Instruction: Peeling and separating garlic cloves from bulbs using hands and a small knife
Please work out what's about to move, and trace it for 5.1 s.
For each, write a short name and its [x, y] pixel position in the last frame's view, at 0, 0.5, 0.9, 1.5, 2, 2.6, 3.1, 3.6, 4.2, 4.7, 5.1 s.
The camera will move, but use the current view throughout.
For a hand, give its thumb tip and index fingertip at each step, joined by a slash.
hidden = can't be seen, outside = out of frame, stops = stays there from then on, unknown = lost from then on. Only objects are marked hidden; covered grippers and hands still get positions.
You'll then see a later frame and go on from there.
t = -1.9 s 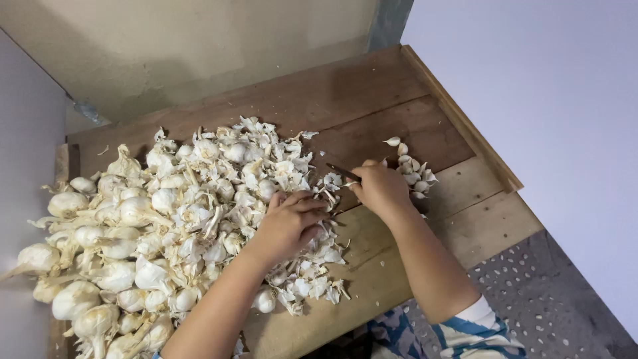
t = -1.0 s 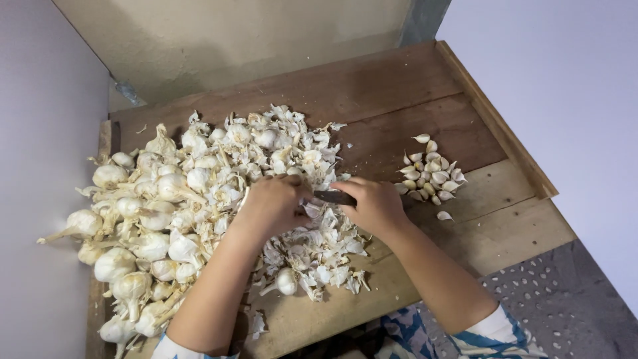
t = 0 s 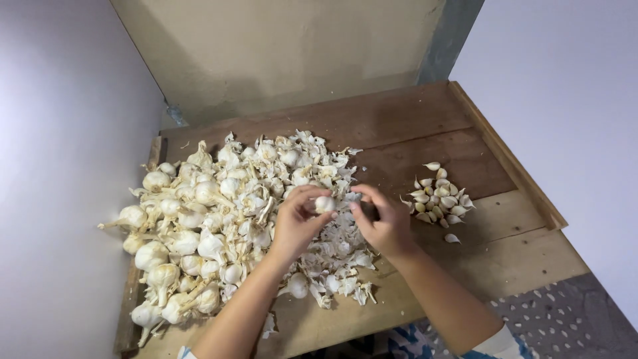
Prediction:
small dark-handled knife: [367, 208] [351, 223] [343, 225] [347, 224] [339, 222] [336, 215] [329, 222] [326, 221] [353, 190] [367, 215] [349, 229]
small garlic bulb piece: [324, 204] [329, 211] [329, 208] [320, 199] [327, 208] [322, 206] [319, 213] [319, 214] [329, 215] [327, 222] [332, 232]
left hand: [335, 217]/[328, 195] [319, 213]/[333, 198] [323, 211]/[336, 198] [315, 209]/[321, 185] [325, 220]/[319, 205] [326, 218]/[315, 194] [316, 226]/[319, 214] [319, 224]/[321, 227] [333, 222]/[337, 216] [335, 230]/[334, 217] [337, 242]/[339, 234]
right hand: [352, 207]/[352, 195] [339, 215]/[333, 206] [343, 216]/[338, 214] [338, 219]/[338, 207] [340, 232]/[332, 192] [346, 224]/[331, 199] [333, 229]/[317, 199] [334, 229]/[322, 205] [367, 195]/[362, 225] [346, 237]/[345, 216] [341, 238]/[338, 226]

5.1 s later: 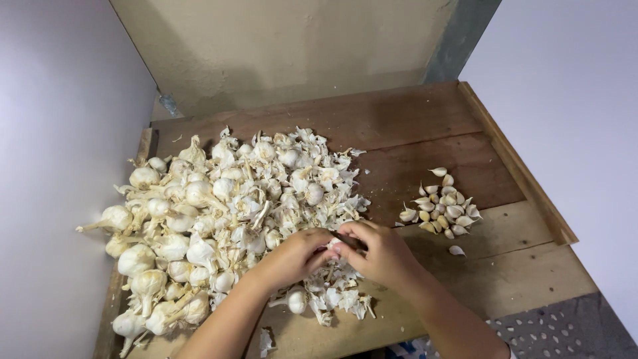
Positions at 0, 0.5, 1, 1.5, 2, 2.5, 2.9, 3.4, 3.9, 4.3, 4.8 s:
small dark-handled knife: [350, 241] [373, 231] [370, 236] [373, 224] [362, 228] [361, 236] [364, 234] [371, 226] [345, 238] [388, 215] [360, 217]
small garlic bulb piece: [332, 244] [325, 239] [312, 232] hidden hidden hidden [316, 233] [317, 232] hidden hidden hidden
white garlic clove: hidden [347, 227] [344, 233] [348, 228] [335, 231] [334, 229] [331, 226] [333, 227] hidden hidden hidden
left hand: [337, 255]/[340, 245] [325, 239]/[341, 230] [332, 233]/[331, 235] [332, 238]/[343, 225] [336, 236]/[339, 225] [335, 233]/[341, 223] [333, 236]/[335, 220] [336, 238]/[334, 223] [331, 233]/[332, 229] [326, 249]/[315, 236] [318, 237]/[307, 229]
right hand: [341, 251]/[339, 237] [353, 225]/[340, 216] [347, 237]/[340, 225] [346, 243]/[351, 227] [347, 228]/[346, 227] [349, 233]/[344, 227] [346, 230]/[340, 226] [355, 220]/[352, 218] [346, 231]/[338, 230] [369, 208]/[367, 207] [348, 229]/[350, 221]

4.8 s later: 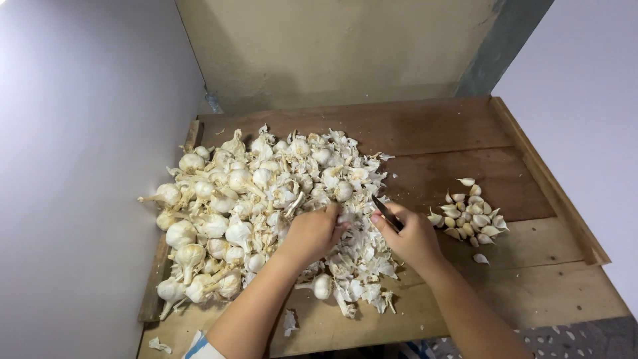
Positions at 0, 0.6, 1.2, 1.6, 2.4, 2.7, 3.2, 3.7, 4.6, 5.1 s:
small dark-handled knife: [388, 214] [364, 235] [380, 231] [401, 222] [393, 214] [430, 196] [383, 224] [406, 223] [391, 228] [391, 232]
small garlic bulb piece: hidden hidden hidden hidden [354, 217] [356, 216] [363, 228] [359, 219] [365, 220] [351, 215]
white garlic clove: hidden [357, 224] [359, 223] [375, 219] hidden hidden hidden hidden hidden hidden
left hand: [346, 230]/[335, 222] [359, 234]/[355, 243] [357, 232]/[355, 244] [350, 222]/[336, 234] [355, 226]/[363, 215] [355, 223]/[363, 216] [376, 246]/[371, 220] [362, 234]/[364, 212] [363, 225]/[372, 213] [357, 214]/[369, 207]
right hand: [376, 224]/[378, 218] [354, 240]/[352, 215] [361, 233]/[359, 217] [375, 226]/[370, 209] [390, 223]/[388, 211] [438, 219]/[445, 207] [374, 240]/[374, 231] [386, 225]/[382, 224] [368, 230]/[367, 218] [371, 232]/[369, 219]

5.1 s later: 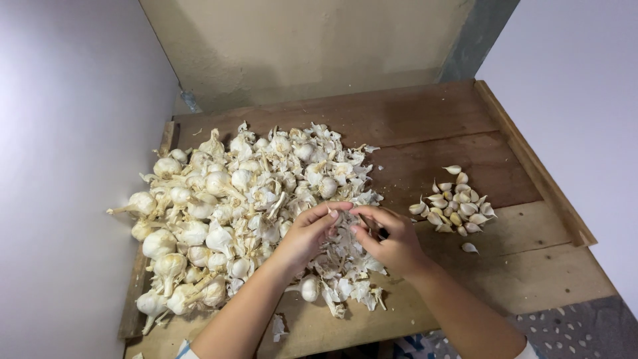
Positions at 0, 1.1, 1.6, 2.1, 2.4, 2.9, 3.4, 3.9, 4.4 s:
small dark-handled knife: [376, 228] [386, 227] [383, 235] [382, 241] [383, 235] [387, 233] [382, 228] [386, 229] [376, 226]
small garlic bulb piece: [333, 213] [345, 226] [347, 225] [346, 227] [347, 229] [348, 235] [350, 233] [349, 226] [348, 224]
left hand: [339, 211]/[351, 204] [344, 225]/[355, 210] [350, 242]/[354, 212] [354, 241]/[356, 209] [355, 243]/[359, 215] [345, 233]/[357, 244] [360, 249]/[361, 240] [357, 235]/[358, 215] [354, 231]/[352, 217]
right hand: [355, 229]/[352, 217] [358, 216]/[359, 220] [356, 229]/[351, 223] [354, 234]/[350, 223] [359, 229]/[352, 225] [359, 231]/[352, 216] [357, 225]/[354, 228] stops

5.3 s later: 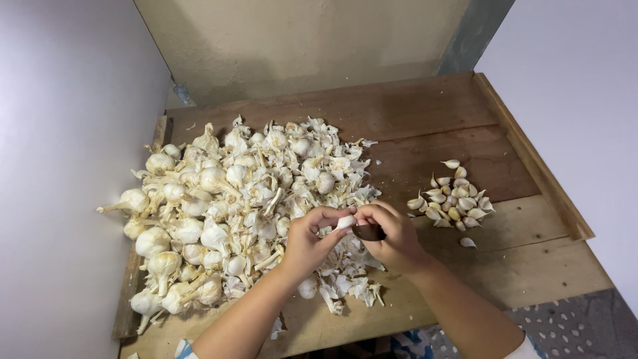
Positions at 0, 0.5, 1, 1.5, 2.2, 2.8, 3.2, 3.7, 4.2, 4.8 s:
small dark-handled knife: [369, 232] [379, 223] [369, 218] [425, 194] [386, 195] [381, 186] [382, 191] [378, 187] [357, 209] [373, 198]
left hand: [353, 231]/[348, 211] [345, 223]/[350, 201] [353, 231]/[352, 222] [340, 238]/[343, 233] [331, 225]/[332, 223] [308, 203]/[309, 194] [299, 202]/[299, 188] [326, 284]/[314, 259] [341, 238]/[344, 208] [348, 224]/[353, 203]
right hand: [357, 219]/[355, 222] [355, 222]/[354, 217] [369, 226]/[361, 210] [420, 209]/[423, 212] [383, 207]/[388, 180] [369, 210]/[385, 178] [378, 213]/[393, 171] [369, 207]/[368, 194] [342, 241]/[351, 230] [349, 232]/[357, 209]

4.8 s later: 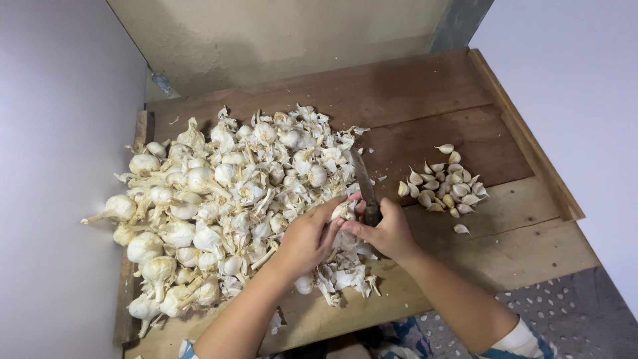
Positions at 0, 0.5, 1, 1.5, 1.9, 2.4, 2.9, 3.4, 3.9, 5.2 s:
small dark-handled knife: [367, 192] [362, 196] [361, 195] [367, 201] [363, 201] [366, 203] [368, 215] [365, 215] [353, 224] [375, 212]
garlic clove with papery husk: [345, 210] [347, 224] [315, 199] [344, 217] [346, 223] [323, 199] [336, 214] [329, 206] hidden [335, 216]
left hand: [342, 222]/[347, 199] [336, 220]/[345, 220] [313, 202]/[323, 192] [334, 217]/[347, 221] [340, 219]/[348, 223] [318, 202]/[331, 197] [339, 216]/[344, 208] [326, 209]/[334, 199] [345, 229]/[337, 217] [342, 222]/[340, 209]
right hand: [344, 228]/[351, 204] [349, 232]/[351, 223] [347, 220]/[344, 213] [355, 215]/[353, 214] [354, 223]/[351, 224] [355, 225]/[351, 225] [344, 217]/[347, 211] [354, 226]/[355, 229] [351, 223]/[348, 215] [356, 219]/[357, 220]

